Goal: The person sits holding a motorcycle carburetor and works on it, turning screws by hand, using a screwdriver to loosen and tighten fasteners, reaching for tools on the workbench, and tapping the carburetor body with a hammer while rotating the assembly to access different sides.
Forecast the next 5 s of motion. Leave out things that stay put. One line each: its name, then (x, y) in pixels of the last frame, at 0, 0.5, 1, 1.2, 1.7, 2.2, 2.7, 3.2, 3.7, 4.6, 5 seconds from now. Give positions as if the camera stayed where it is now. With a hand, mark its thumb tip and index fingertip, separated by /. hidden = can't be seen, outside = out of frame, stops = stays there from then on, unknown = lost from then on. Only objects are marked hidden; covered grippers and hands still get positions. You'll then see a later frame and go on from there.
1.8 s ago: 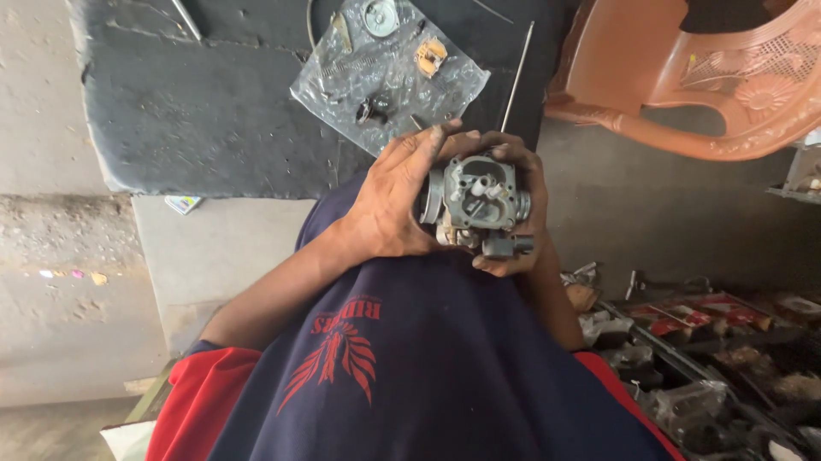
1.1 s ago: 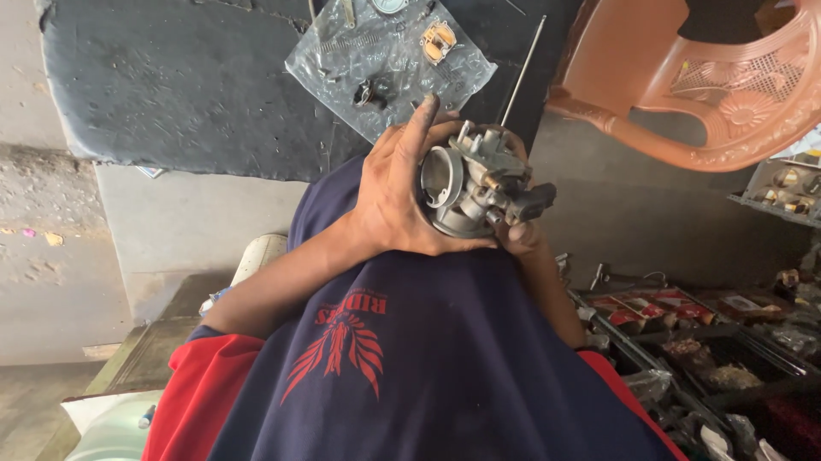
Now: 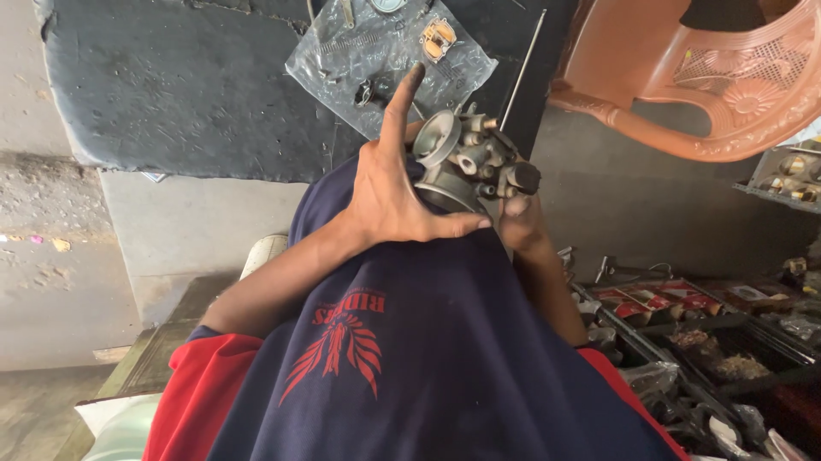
metal motorcycle carburetor: (467, 164) (467, 154) (479, 146) (479, 142) (471, 137) (467, 149) (476, 154) (404, 130) (407, 139) (416, 145) (408, 132)
long steel screwdriver shaft: (523, 68) (523, 68) (523, 68) (523, 68) (523, 68) (523, 68) (523, 68) (515, 86) (530, 81) (495, 109) (503, 80)
orange and black screwdriver handle: hidden hidden hidden hidden hidden hidden hidden (495, 153) (515, 154) (593, 172) (576, 168)
left hand: (480, 217)/(401, 68) (495, 216)/(412, 65) (498, 227)/(451, 65) (500, 213)/(447, 73) (498, 191)/(437, 77) (464, 225)/(446, 65) (459, 215)/(449, 63) (410, 155)/(390, 80) (415, 166)/(385, 97) (422, 173)/(401, 121) (417, 166)/(382, 105)
right hand: (519, 207)/(471, 132) (529, 172)/(483, 138) (542, 152)/(483, 123) (537, 145)/(480, 132) (529, 143)/(457, 139) (522, 192)/(491, 153) (473, 208)/(497, 138) (480, 142)/(497, 130) (506, 141)/(510, 140) (583, 182)/(571, 158) (562, 161)/(549, 148)

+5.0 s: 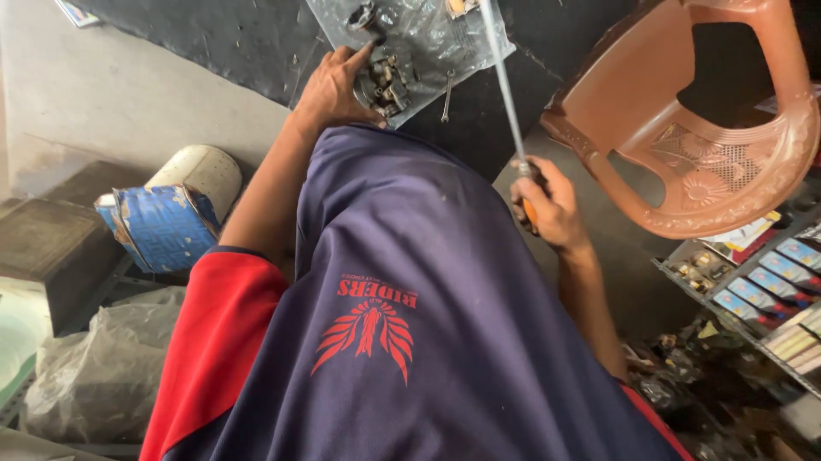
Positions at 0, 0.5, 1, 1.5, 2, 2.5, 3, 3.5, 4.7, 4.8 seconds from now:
metal motorcycle carburetor: (384, 82) (409, 58) (409, 58) (409, 58) (409, 58) (409, 58) (409, 58) (354, 36) (375, 13) (377, 11)
long steel screwdriver shaft: (502, 70) (323, 32) (70, 4) (321, 83) (346, 74) (357, 44) (459, 66) (459, 75) (455, 56) (451, 61)
orange and black screwdriver handle: (531, 195) (418, 133) (528, 161) (519, 159) (512, 163) (495, 181) (489, 140) (499, 161) (532, 178) (527, 178)
left hand: (379, 125)/(368, 38) outside outside (394, 107)/(363, 110) (412, 115)/(380, 103) (423, 112)/(400, 101) outside (342, 59)/(333, 15) (373, 52)/outside (372, 52)/outside
right hand: (522, 182)/(515, 164) (401, 141)/(409, 107) (512, 164)/(522, 138) (499, 164)/(515, 138) (492, 169)/(506, 141) (480, 171)/(494, 152) (478, 134)/(482, 121) (479, 163)/(488, 156) (519, 170)/(532, 146) (513, 170)/(526, 146)

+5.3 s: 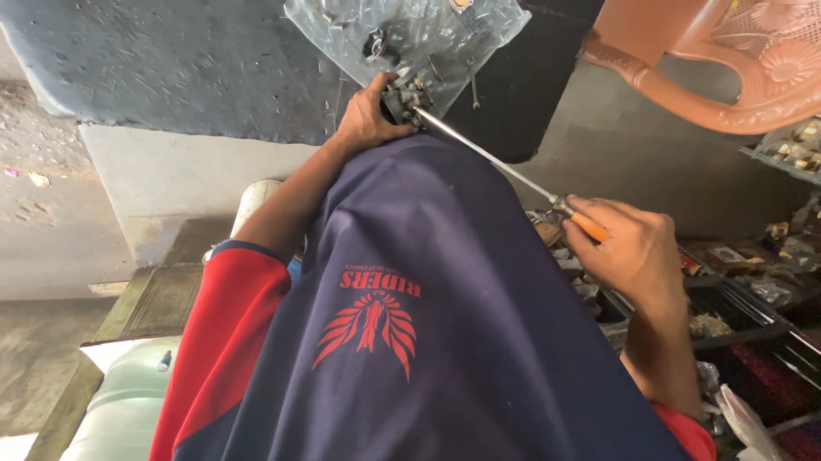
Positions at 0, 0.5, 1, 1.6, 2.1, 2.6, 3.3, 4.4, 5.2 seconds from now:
metal motorcycle carburetor: (407, 99) (409, 97) (414, 102) (402, 106) (400, 108) (407, 113) (409, 114) (414, 115) (416, 116)
long steel screwdriver shaft: (485, 154) (487, 152) (492, 151) (470, 128) (461, 109) (455, 98) (450, 102) (461, 101) (479, 142)
orange and black screwdriver handle: (584, 222) (587, 218) (584, 200) (574, 144) (565, 100) (548, 79) (532, 96) (562, 79) (575, 156)
left hand: (413, 128)/(395, 75) (417, 127)/(398, 74) (418, 129)/(406, 78) (423, 123)/(402, 73) (423, 129)/(403, 73) (429, 145)/(414, 89) (429, 149)/(416, 99) (427, 149)/(420, 100) (421, 146)/(415, 107)
right hand: (568, 218)/(571, 196) (574, 216)/(575, 192) (580, 211)/(572, 184) (566, 152)/(570, 126) (560, 115)/(566, 85) (537, 90)/(535, 70) (536, 112)/(528, 81) (540, 83)/(548, 64) (550, 158)/(564, 177)

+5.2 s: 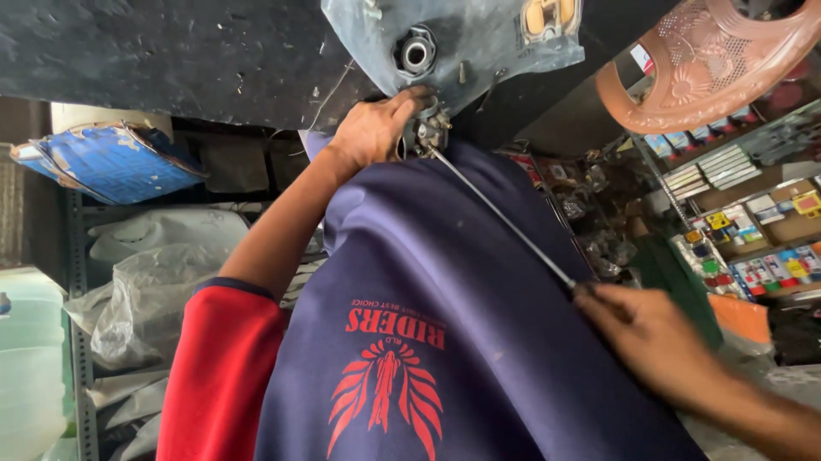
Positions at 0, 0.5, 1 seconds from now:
long steel screwdriver shaft: (502, 218) (504, 211) (507, 200)
orange and black screwdriver handle: (598, 302) (604, 290) (606, 281)
right hand: (581, 300)/(574, 301) (576, 288)/(583, 283) (578, 276)/(590, 282)

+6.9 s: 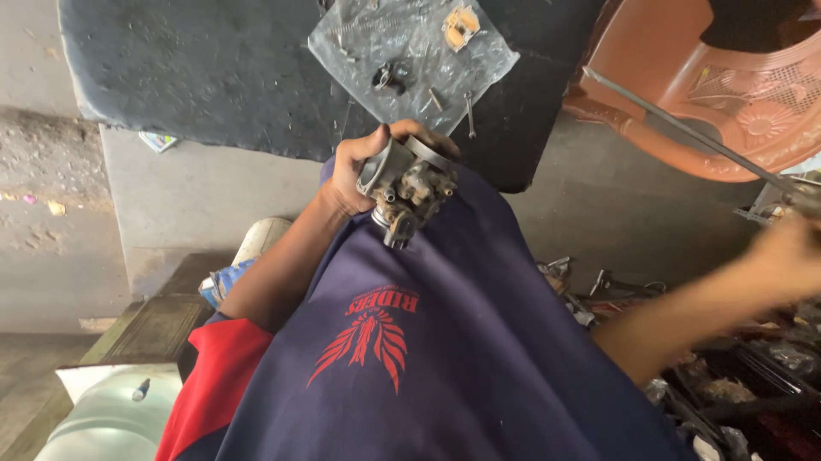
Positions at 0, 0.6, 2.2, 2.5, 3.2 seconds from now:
metal motorcycle carburetor: (408, 188) (413, 135) (447, 28) (442, 23) (449, 22)
long steel screwdriver shaft: hidden (492, 102) outside stops
orange and black screwdriver handle: hidden (536, 138) outside stops
left hand: (379, 127)/(432, 145) (379, 72)/(428, 91) outside/(474, 4) outside outside/(479, 2)

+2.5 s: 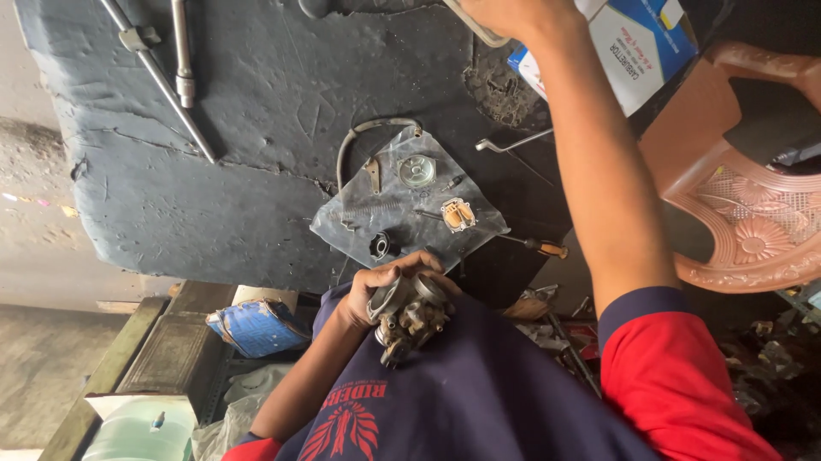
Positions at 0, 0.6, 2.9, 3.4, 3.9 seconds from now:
bunch of hex keys and small spanners: hidden (418, 41) (436, 65) stops

